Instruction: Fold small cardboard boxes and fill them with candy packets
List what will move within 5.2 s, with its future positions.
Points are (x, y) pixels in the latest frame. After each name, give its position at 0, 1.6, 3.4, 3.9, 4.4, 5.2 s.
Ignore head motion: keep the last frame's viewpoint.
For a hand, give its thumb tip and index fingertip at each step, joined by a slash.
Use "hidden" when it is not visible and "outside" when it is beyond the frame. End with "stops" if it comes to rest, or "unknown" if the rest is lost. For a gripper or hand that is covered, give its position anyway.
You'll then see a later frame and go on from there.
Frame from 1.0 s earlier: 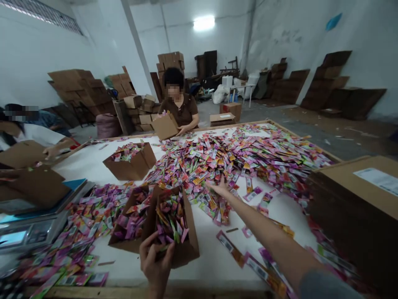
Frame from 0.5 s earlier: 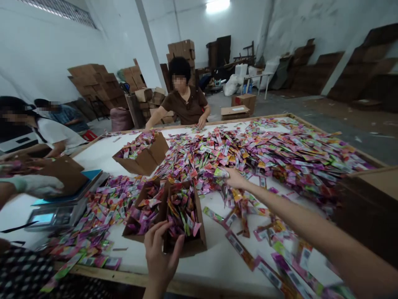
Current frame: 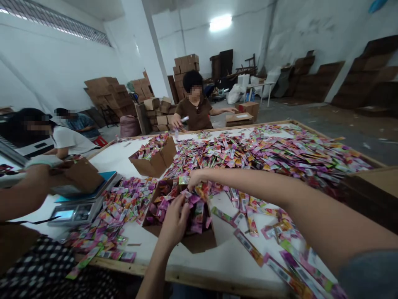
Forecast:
open cardboard box of candy packets: (195, 219) (187, 213) hidden hidden hidden (168, 204)
small labeled cardboard box: (381, 181) hidden outside outside outside (239, 233)
left hand: (186, 205)/(185, 195) (175, 205)/(170, 200) unknown

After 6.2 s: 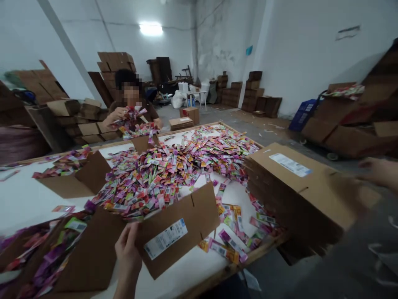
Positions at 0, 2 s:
small labeled cardboard box: (178, 230) (160, 242)
left hand: (138, 223)/(138, 224) (177, 217)/(168, 216)

